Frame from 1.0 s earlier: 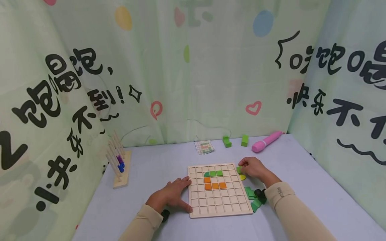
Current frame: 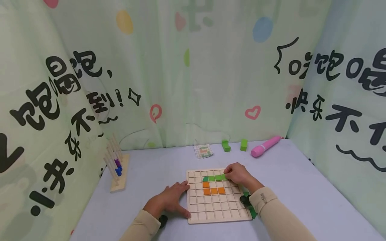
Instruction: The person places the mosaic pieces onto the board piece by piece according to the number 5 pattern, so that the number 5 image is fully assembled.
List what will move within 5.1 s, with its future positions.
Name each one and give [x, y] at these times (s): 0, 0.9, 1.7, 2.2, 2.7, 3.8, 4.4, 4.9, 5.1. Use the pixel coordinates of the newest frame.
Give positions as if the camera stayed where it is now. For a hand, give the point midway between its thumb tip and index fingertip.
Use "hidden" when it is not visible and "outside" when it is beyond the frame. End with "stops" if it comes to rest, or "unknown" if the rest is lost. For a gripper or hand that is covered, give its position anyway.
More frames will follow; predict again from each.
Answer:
yellow quarter-circle tile: [241, 182] [241, 182] [241, 182] [242, 181] [241, 178] [227, 189] stops
right hand: [230, 174] [230, 172] [246, 178] [246, 181] [243, 178] [231, 185] [233, 183] [245, 187] [252, 193]

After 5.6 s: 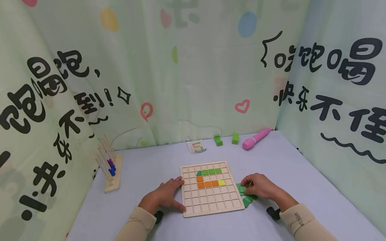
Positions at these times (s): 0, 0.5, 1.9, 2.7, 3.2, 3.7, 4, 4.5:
green square tile: [243, 189] [242, 188] [224, 189] stops
green square tile: [239, 186] [239, 186] [239, 186] [239, 186] [239, 186] [240, 186] [240, 185] [230, 190]
right hand: [246, 187] [246, 186] [228, 186] [236, 179] [243, 184] [244, 184] [244, 182] [235, 187]

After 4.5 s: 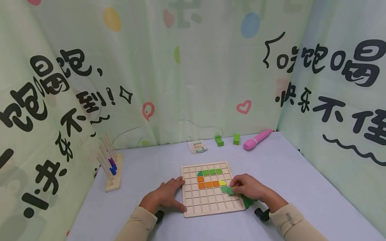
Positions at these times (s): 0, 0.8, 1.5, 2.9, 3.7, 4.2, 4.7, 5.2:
dark green quarter-circle tile: hidden hidden hidden [257, 197] [237, 197] [229, 202] stops
right hand: [236, 187] [231, 193] [236, 189] [260, 197] [242, 195] [235, 199] [235, 201] [239, 188]

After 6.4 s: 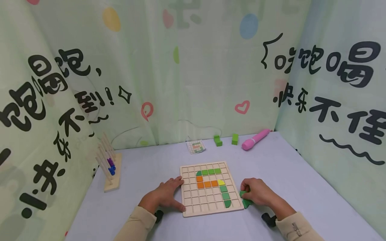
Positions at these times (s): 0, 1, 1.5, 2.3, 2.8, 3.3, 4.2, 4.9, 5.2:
green square tile: [242, 194] [226, 197] [221, 203] stops
green square tile: [249, 201] hidden hidden hidden hidden [249, 199] [251, 197] [228, 198] [218, 202]
right hand: [246, 192] [231, 194] [225, 200] [225, 200] [238, 192] [251, 194] [255, 195] [234, 196] [224, 199]

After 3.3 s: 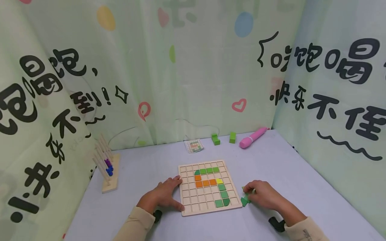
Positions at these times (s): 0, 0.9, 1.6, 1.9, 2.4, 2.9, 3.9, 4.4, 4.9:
green square tile: [247, 197] [249, 196] [227, 197] [216, 201] [212, 204] stops
right hand: [250, 193] [254, 193] [232, 195] [222, 198] [217, 200] [216, 201] [228, 190] [246, 184] [250, 185]

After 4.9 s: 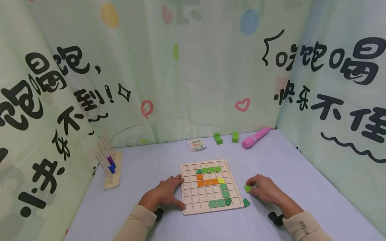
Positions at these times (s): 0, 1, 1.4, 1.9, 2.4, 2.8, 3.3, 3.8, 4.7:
dark green quarter-circle tile: [246, 203] [246, 203] [247, 201] [235, 191] [213, 198] [204, 201] [203, 204] stops
right hand: [252, 186] [251, 201] [251, 200] [237, 190] [216, 197] [209, 201] [209, 202] [210, 198] [248, 188]

